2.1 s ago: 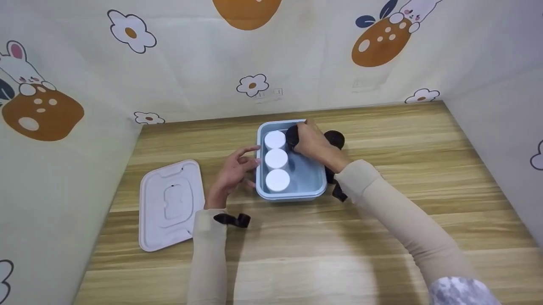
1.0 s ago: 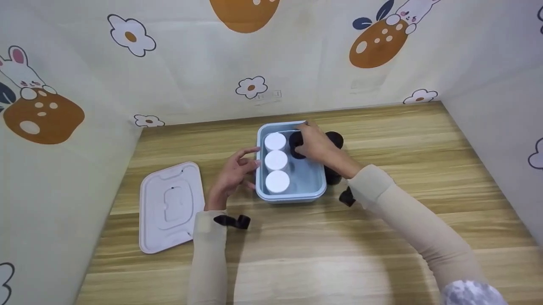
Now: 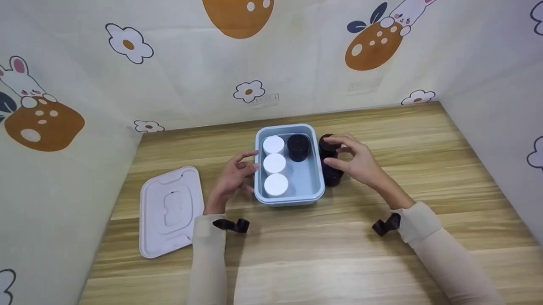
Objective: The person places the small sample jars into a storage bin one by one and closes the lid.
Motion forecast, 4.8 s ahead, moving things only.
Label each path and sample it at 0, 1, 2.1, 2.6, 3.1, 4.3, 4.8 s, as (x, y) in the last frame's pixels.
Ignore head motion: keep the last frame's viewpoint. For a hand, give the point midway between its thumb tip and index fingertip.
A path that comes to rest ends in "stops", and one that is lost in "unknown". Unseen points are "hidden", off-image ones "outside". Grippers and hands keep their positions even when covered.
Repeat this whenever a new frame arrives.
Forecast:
small black jar: (332, 174) (332, 174) (336, 172) (338, 167) (336, 163) (299, 149) (299, 150)
right hand: (322, 152) (330, 166) (333, 169) (336, 164) (333, 158) (297, 149) (293, 152)

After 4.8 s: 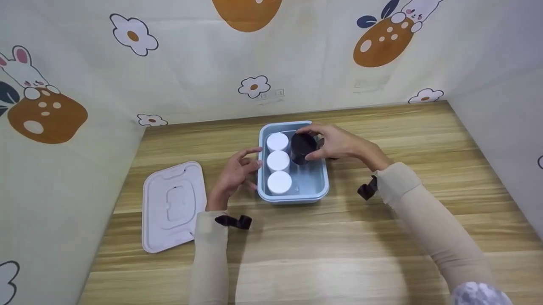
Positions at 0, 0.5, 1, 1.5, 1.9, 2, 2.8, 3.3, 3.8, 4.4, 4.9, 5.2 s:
small black jar: (304, 147) (302, 156) (303, 160) stops
right hand: (298, 149) (296, 158) (299, 162) (299, 159) (312, 147) (316, 145) (333, 137) (341, 138) (338, 144) (332, 147) stops

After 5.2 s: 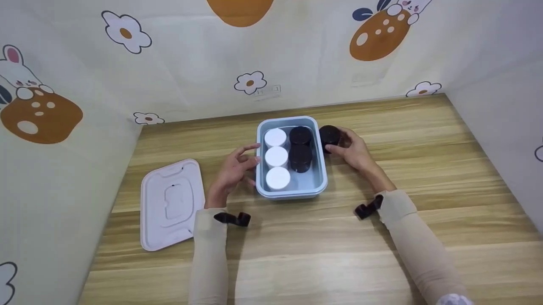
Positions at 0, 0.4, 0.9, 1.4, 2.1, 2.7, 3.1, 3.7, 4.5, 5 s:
small black jar: (329, 138) (332, 137) (336, 132) (330, 130) (312, 143) (304, 157) (303, 163) (302, 171) (305, 176) (305, 177)
right hand: (328, 140) (332, 138) (335, 133) (329, 131) (311, 142) (300, 159) (298, 166) (298, 175) (300, 179) (295, 173)

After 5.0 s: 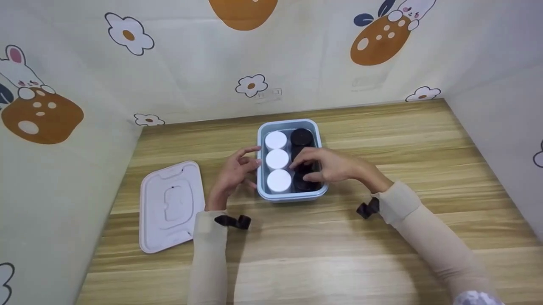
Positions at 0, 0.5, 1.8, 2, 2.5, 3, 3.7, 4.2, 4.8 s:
white plastic bin lid: (172, 206) (172, 206) (172, 206) (173, 206) (177, 205) (188, 199) (186, 183) (198, 170) (212, 155)
left hand: (257, 158) (243, 159) (139, 201) (137, 205) (144, 213) (150, 209) (148, 188) (162, 174) (181, 166)
right hand: (295, 176) (285, 161) (213, 199) (211, 202) (209, 212) (217, 211) (208, 201) (181, 193) (189, 189)

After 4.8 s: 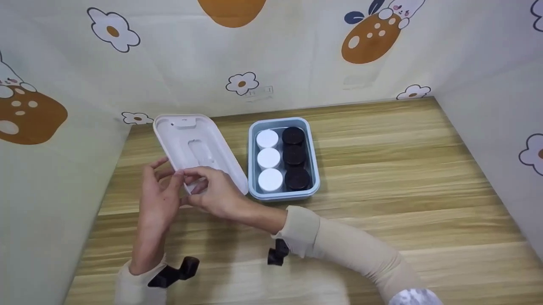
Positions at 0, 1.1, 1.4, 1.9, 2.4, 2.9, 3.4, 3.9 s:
white plastic bin lid: (200, 156) (226, 140) (237, 138) (267, 145) (282, 152) stops
left hand: (169, 166) (205, 160) (211, 164) (233, 165) (248, 164) stops
right hand: (178, 190) (244, 157) (268, 153) (296, 151) (308, 158) stops

